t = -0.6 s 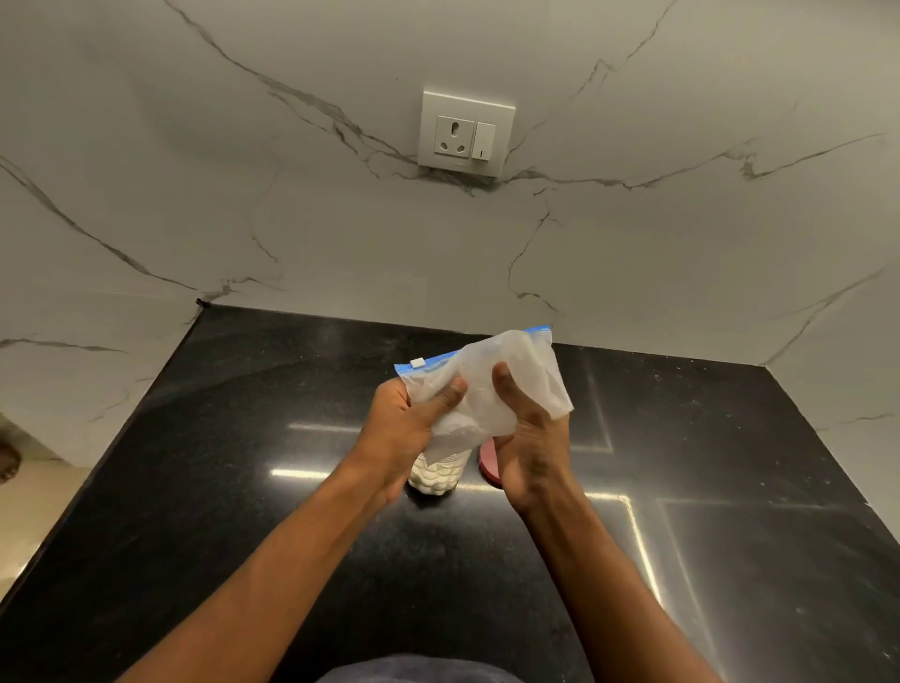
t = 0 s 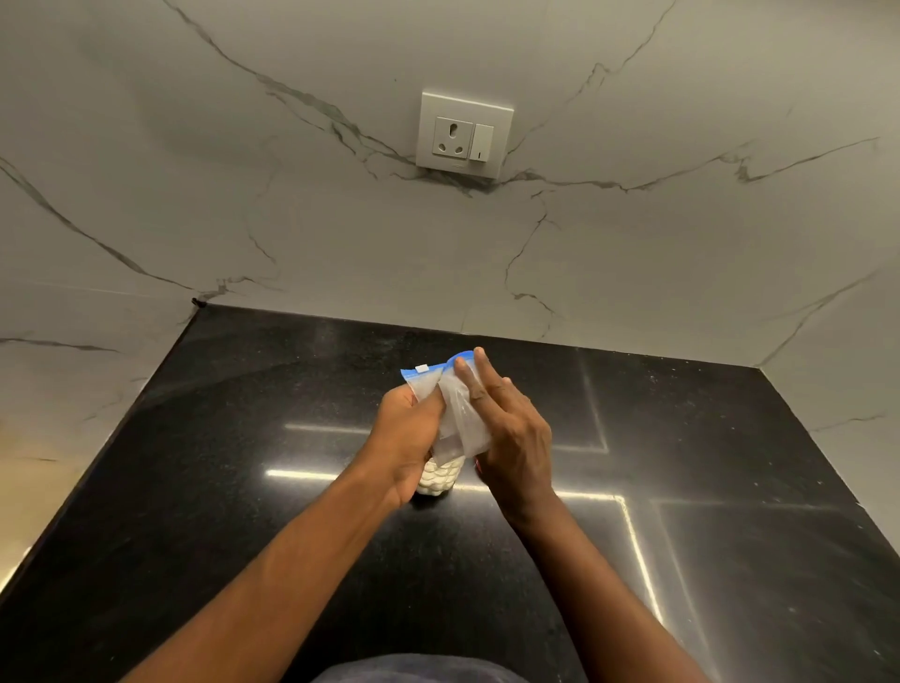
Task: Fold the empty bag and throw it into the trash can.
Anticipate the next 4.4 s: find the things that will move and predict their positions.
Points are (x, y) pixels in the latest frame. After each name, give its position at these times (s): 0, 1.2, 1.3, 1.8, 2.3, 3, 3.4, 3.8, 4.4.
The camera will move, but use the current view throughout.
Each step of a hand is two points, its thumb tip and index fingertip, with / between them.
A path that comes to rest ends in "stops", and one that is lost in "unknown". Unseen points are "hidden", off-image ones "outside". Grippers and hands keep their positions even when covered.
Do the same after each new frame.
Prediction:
translucent zip bag with blue seal: (450, 403) (468, 424) (469, 427) (466, 414) (459, 430) (180, 615) outside outside outside
left hand: (452, 379)/(464, 383) (444, 416)/(468, 397) (442, 417)/(472, 407) (457, 421)/(434, 390) (449, 437)/(430, 400) (45, 571)/(28, 577) outside outside outside
right hand: (461, 413)/(470, 359) (493, 426)/(482, 405) (496, 427)/(482, 415) (514, 417)/(494, 420) (470, 433)/(467, 426) (209, 637)/(202, 649) outside outside outside

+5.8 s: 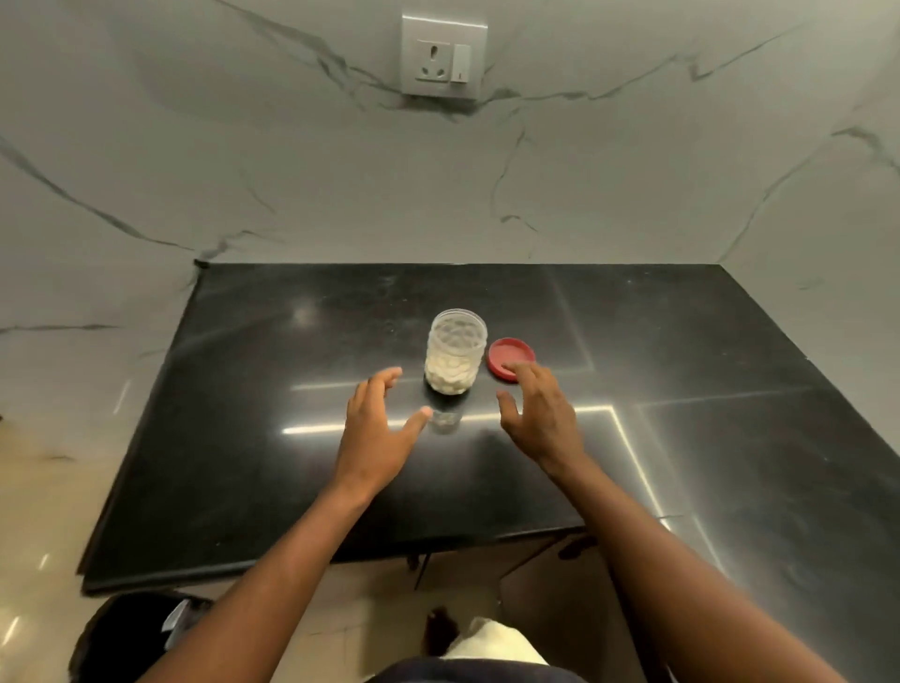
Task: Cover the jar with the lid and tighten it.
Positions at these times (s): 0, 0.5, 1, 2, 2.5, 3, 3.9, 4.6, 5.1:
red round jar lid: (510, 358) (503, 359) (488, 307) (456, 329) (457, 333) (456, 331) (453, 329) (454, 323) (449, 332)
left hand: (428, 412)/(400, 372) (485, 372)/(445, 321) stops
right hand: (506, 397)/(507, 372) (502, 371)/(487, 350) (474, 329)/(497, 312) (449, 353)/(438, 307) (459, 356)/(421, 326) (449, 331)/(433, 314) (434, 342)/(455, 319) (428, 333)/(473, 319) (442, 352)/(439, 313)

